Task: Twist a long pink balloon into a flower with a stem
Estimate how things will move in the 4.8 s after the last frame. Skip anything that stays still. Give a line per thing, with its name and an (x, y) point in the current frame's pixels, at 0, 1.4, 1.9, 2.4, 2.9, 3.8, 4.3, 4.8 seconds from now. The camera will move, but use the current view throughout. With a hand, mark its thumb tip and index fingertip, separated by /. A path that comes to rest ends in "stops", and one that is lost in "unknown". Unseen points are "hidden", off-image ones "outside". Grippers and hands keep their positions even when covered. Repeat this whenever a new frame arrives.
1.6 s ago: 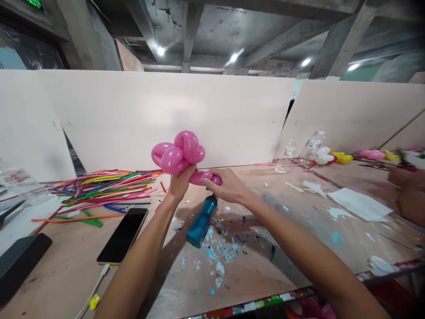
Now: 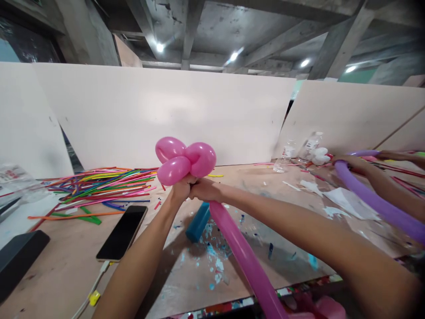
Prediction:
long pink twisting balloon: (193, 173) (187, 181) (187, 173) (192, 173) (199, 166) (203, 169) (202, 168) (204, 173)
left hand: (195, 178)/(183, 183) (181, 156)/(176, 163) (179, 149)/(178, 157) (192, 164)/(191, 163) (202, 183)/(205, 180) (204, 192)/(205, 190) (210, 186)/(211, 187) (212, 194)/(211, 194)
right hand: (189, 198)/(192, 195) (199, 191)/(203, 197) (202, 182)/(202, 171) (208, 178)/(207, 171) (213, 182)/(209, 179) (216, 186)/(219, 175) (220, 171)/(204, 157) (215, 187)/(216, 171)

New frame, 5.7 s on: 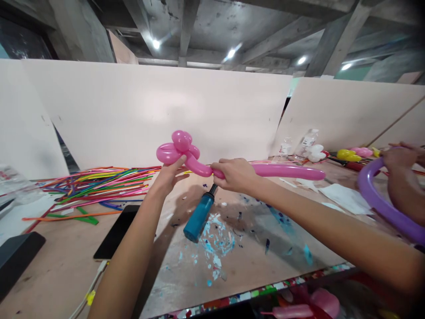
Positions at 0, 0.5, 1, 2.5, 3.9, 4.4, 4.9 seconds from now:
long pink twisting balloon: (193, 164) (192, 173) (194, 175) (211, 165) (205, 178) (204, 183) (202, 194)
right hand: (215, 177)/(212, 172) (210, 186)/(206, 173) (205, 187)/(207, 182) (212, 187)/(211, 183) (208, 187)/(207, 174) (206, 194)/(206, 177) (207, 205)/(203, 196)

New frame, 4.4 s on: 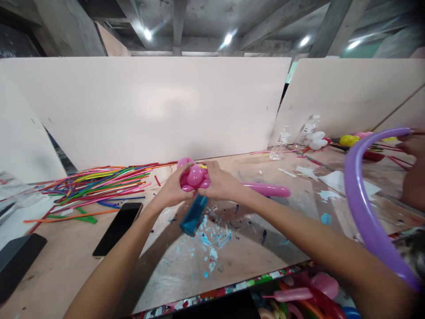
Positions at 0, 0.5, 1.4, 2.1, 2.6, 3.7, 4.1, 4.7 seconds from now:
long pink twisting balloon: (197, 178) (197, 190) (198, 180) (197, 182) (200, 185) (198, 179) (199, 191) (201, 174)
left hand: (196, 193)/(195, 164) (190, 205)/(201, 179) (194, 194)/(201, 165) (195, 196)/(200, 167) (194, 199)/(204, 170) (199, 194)/(200, 170) (192, 201)/(205, 179) (201, 188)/(181, 159)
right hand: (200, 189)/(200, 172) (202, 200)/(198, 191) (202, 190)/(202, 175) (203, 192)/(202, 174) (205, 191)/(203, 178) (204, 188)/(204, 177) (207, 193)/(204, 188) (209, 178)/(203, 175)

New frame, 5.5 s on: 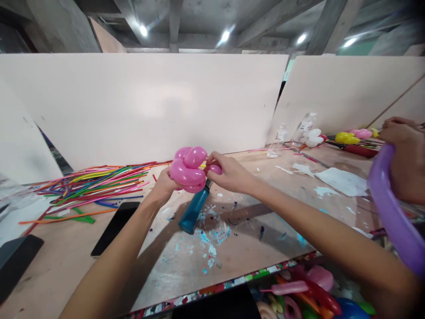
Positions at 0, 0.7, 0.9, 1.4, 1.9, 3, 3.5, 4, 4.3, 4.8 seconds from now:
long pink twisting balloon: (193, 171) (186, 165) (179, 168) (185, 172) (196, 179) (197, 177) (195, 179) (194, 176) (187, 165) (179, 155)
right hand: (208, 172)/(205, 167) (208, 179)/(200, 175) (208, 180)/(199, 179) (213, 182)/(209, 182) (209, 186)/(209, 185) (200, 185)/(202, 185) (198, 185)/(201, 170) (196, 182)/(199, 170) (193, 173)/(194, 170) (198, 161)/(197, 161)

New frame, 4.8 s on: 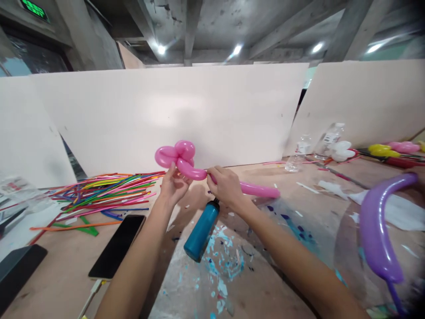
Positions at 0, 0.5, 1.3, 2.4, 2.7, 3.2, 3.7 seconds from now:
long pink twisting balloon: (189, 168) (191, 167) (188, 172) (185, 173) (185, 174) (183, 175) (170, 176)
left hand: (180, 162)/(185, 164) (197, 175)/(196, 174) (193, 174)/(189, 171) (196, 178)/(194, 170) (196, 178)/(192, 170) (194, 174)/(189, 176) (168, 164)/(164, 167)
right hand: (209, 177)/(207, 175) (202, 199)/(201, 185) (206, 190)/(206, 181) (200, 187)/(200, 191) (201, 188)/(201, 193) (194, 197)/(199, 181) (214, 185)/(217, 178)

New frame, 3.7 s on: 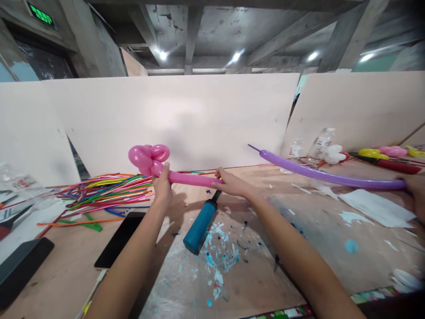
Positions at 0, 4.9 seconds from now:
long pink twisting balloon: (171, 175) (363, 171)
right hand: (212, 183)/(215, 177) (268, 188)/(266, 191)

